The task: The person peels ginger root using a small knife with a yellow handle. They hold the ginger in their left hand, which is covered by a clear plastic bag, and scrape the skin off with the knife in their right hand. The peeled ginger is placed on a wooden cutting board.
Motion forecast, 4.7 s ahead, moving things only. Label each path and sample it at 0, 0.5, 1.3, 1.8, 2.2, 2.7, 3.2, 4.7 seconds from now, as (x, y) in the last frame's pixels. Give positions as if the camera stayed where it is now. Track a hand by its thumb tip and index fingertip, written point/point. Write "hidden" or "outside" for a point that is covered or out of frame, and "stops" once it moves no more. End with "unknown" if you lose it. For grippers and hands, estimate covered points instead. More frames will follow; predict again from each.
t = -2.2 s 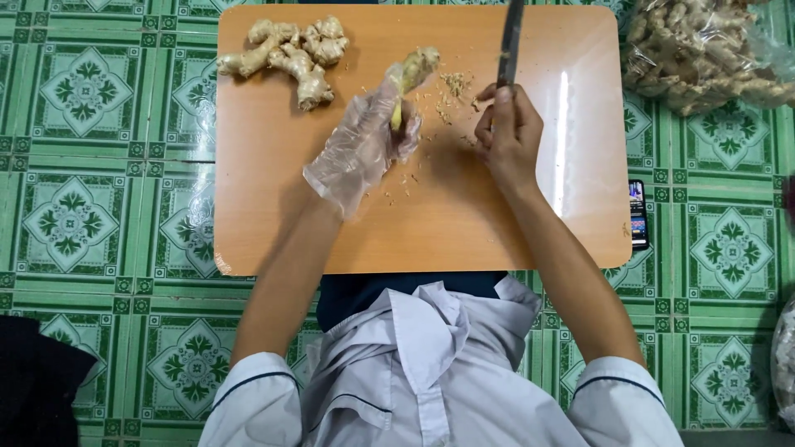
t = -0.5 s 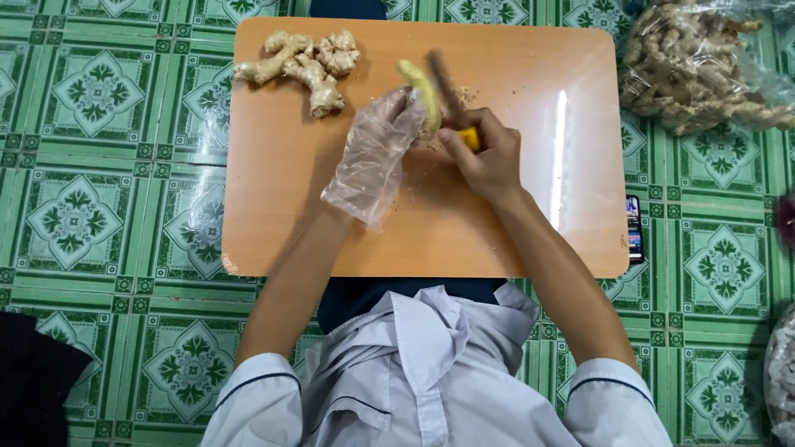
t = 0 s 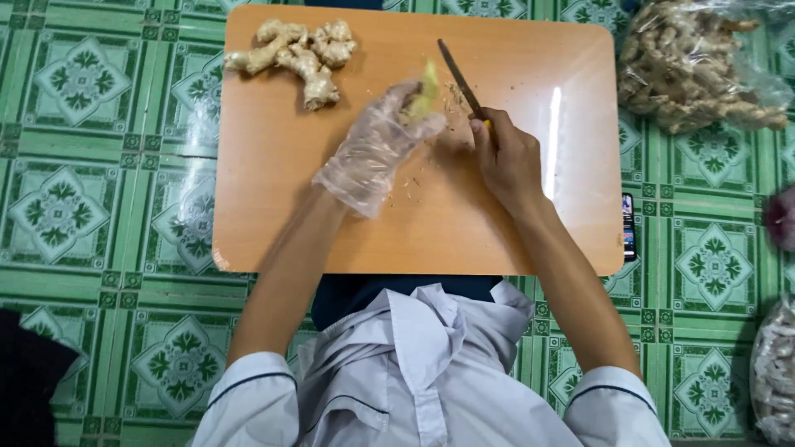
small knife with yellow handle: (471, 97) (455, 120) (463, 101) (444, 116) (499, 85) (503, 83) (459, 111) (457, 111)
partly peeled ginger piece: (425, 96) (439, 107) (439, 114) (442, 109) (445, 112) (457, 116) (453, 105) (449, 103)
left hand: (439, 127)/(433, 81) (451, 143)/(446, 109) (439, 151)/(441, 106) (440, 139)/(433, 110) (459, 137)/(455, 101) (466, 131)/(463, 128) (445, 111)/(445, 120) (452, 128)/(453, 107)
right hand: (477, 122)/(477, 117) (463, 137)/(463, 135) (472, 125)/(472, 131) (463, 138)/(463, 139) (483, 110)/(482, 99) (497, 105)/(492, 98) (474, 130)/(473, 128) (473, 133)/(473, 137)

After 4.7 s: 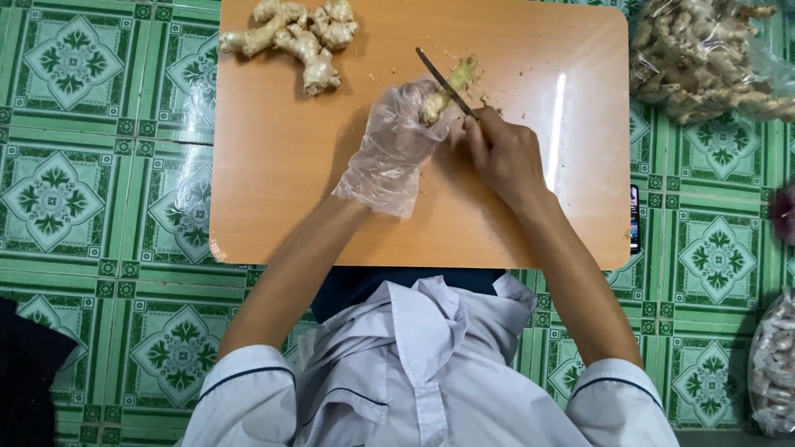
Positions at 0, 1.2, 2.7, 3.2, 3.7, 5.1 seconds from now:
small knife with yellow handle: (457, 98) (455, 99) (458, 87) (462, 76) (466, 65) (448, 91)
partly peeled ginger piece: (450, 89) (451, 89) (452, 82) (455, 84) (460, 89) (460, 78)
left hand: (452, 117)/(454, 94) (452, 111)/(466, 79) (455, 109)/(454, 71) (450, 110)/(441, 76) (464, 115)/(454, 78) (455, 109)/(456, 86)
right hand: (473, 122)/(473, 126) (471, 123)/(467, 125) (471, 117)/(471, 123) (471, 111)/(474, 127) (476, 99)/(469, 111) (465, 119)/(464, 127)

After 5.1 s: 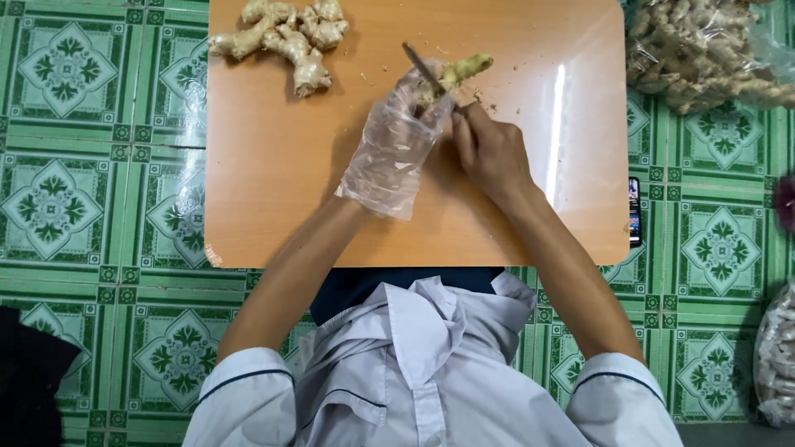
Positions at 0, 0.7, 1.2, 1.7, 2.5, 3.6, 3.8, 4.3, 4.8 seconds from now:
small knife with yellow handle: (441, 91) (449, 92) (448, 79) (461, 69) (482, 72) (492, 71) (472, 78) (479, 75) (475, 69)
partly peeled ginger piece: (452, 77) (447, 74) (443, 74) (444, 78) (421, 80) hidden hidden (401, 87) (420, 42)
left hand: (448, 109)/(448, 85) (442, 98)/(441, 75) (441, 94)/(439, 73) (444, 104)/(432, 72) (422, 92)/(408, 83) (472, 74)/(449, 3) (455, 88)/(430, 19) (411, 117)/(376, 48) (420, 79)/(415, 55)
right hand: (459, 118)/(458, 126) (465, 112)/(463, 111) (462, 112)/(459, 112) (468, 101)/(467, 114) (491, 99)/(471, 118) (515, 102)/(496, 116) (493, 101)/(487, 120) (493, 98)/(480, 116) (456, 105)/(451, 89)

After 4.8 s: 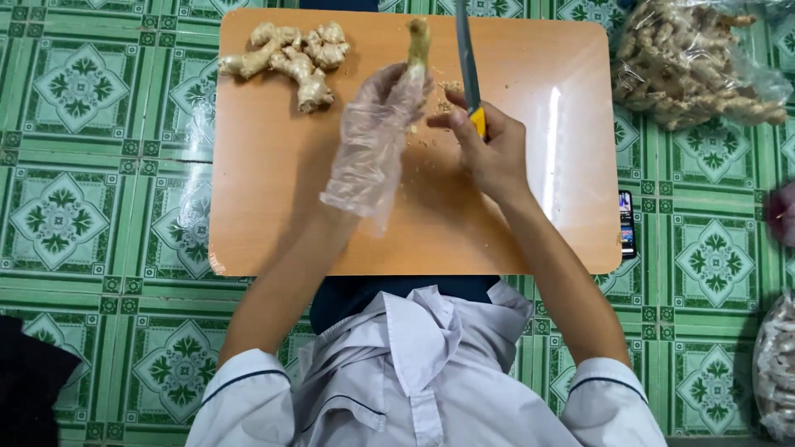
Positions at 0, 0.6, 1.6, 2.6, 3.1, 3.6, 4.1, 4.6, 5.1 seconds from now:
small knife with yellow handle: (471, 81) (467, 79) (511, 61) (493, 63) (633, 54) (638, 60) (505, 67) (515, 73) (512, 85)
partly peeled ginger piece: (417, 56) (441, 92) (456, 100) (463, 114) (547, 73) (557, 84) (472, 114) (461, 109) (463, 111)
ginger peel scraps: (448, 94) (448, 94) (448, 94) (448, 94) (448, 94) (505, 85) (479, 74) stops
left hand: (418, 90)/(413, 68) (476, 125)/(464, 109) (407, 95)/(406, 101) (457, 113)/(446, 114) (445, 188)/(383, 126) (448, 78)/(454, 35) (448, 91)/(436, 59) (468, 120)/(470, 102) (445, 88)/(457, 106)
right hand: (453, 115)/(448, 100) (471, 95)/(462, 132) (487, 83)/(480, 111) (471, 103)/(474, 120) (599, 71)/(581, 90) (598, 76)/(586, 101) (486, 96)/(484, 119) (494, 91)/(492, 115) (486, 100)/(491, 110)

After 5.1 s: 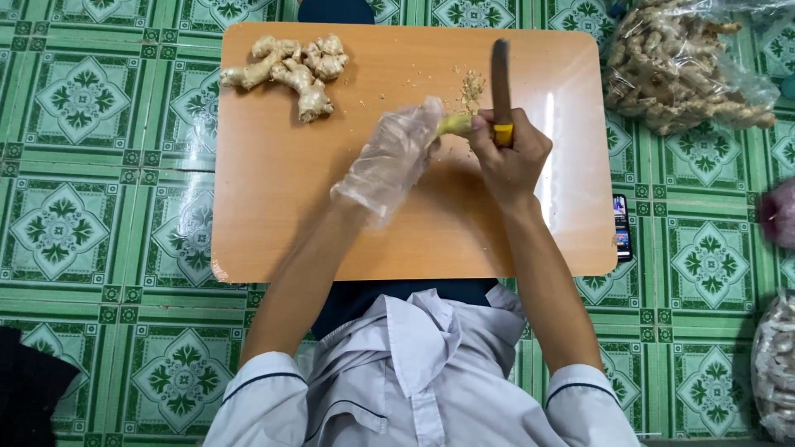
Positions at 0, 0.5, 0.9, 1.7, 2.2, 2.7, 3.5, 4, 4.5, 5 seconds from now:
small knife with yellow handle: (502, 99) (484, 90) (473, 92) (439, 105) (442, 100) (451, 96) (453, 90) (452, 92) (465, 92) (448, 98)
partly peeled ginger piece: (456, 124) (447, 126) (450, 133) (416, 108) (423, 104) (424, 100) (429, 103) (435, 106) stops
left hand: (438, 103)/(450, 120) (425, 95)/(439, 119) (440, 130)/(454, 92) (413, 90)/(432, 105) (416, 108)/(429, 85) (433, 108)/(432, 77) (440, 120)/(441, 81) (443, 115)/(442, 81) (443, 121)/(442, 89) (443, 117)/(442, 100)
right hand: (478, 113)/(483, 123) (456, 129)/(474, 109) (448, 140)/(465, 103) (446, 130)/(452, 134) (444, 126)/(450, 138) (456, 122)/(456, 136) (456, 119)/(456, 135) (454, 122)/(452, 135) (461, 119)/(459, 138) (453, 123)/(456, 139)

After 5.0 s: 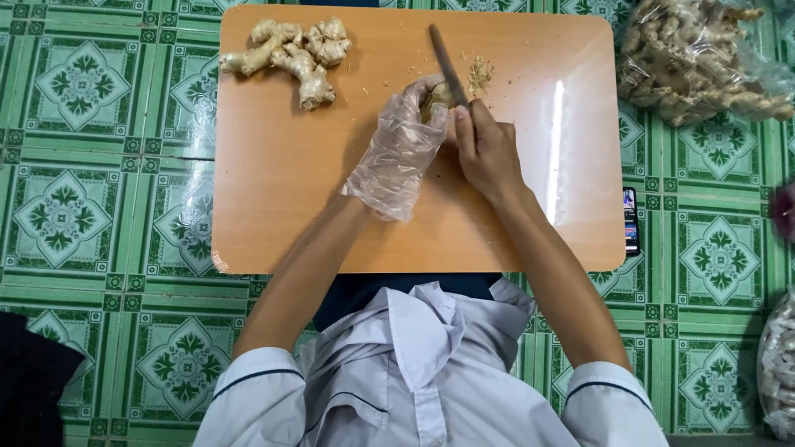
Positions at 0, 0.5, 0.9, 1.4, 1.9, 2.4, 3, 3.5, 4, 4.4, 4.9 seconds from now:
small knife with yellow handle: (455, 86) (452, 85) (457, 78) (452, 86) (448, 87) (458, 81) (473, 80) (444, 94) (431, 109) (440, 103) (431, 112)
left hand: (448, 106)/(448, 87) (448, 113)/(444, 89) (442, 105)/(441, 86) (442, 107)/(442, 87) (443, 109)/(443, 88) (445, 111)/(445, 90) (443, 115)/(443, 94) (443, 115)/(444, 100) (431, 122)/(428, 113) (442, 123)/(437, 108) (442, 129)/(439, 92)
right hand: (459, 112)/(461, 129) (456, 113)/(457, 128) (458, 111)/(461, 130) (456, 114)/(460, 129) (456, 114)/(462, 128) (461, 111)/(464, 124) (468, 108)/(464, 130) (451, 118)/(459, 138) (449, 126)/(457, 143) (449, 125)/(459, 141) (449, 128)/(456, 151)

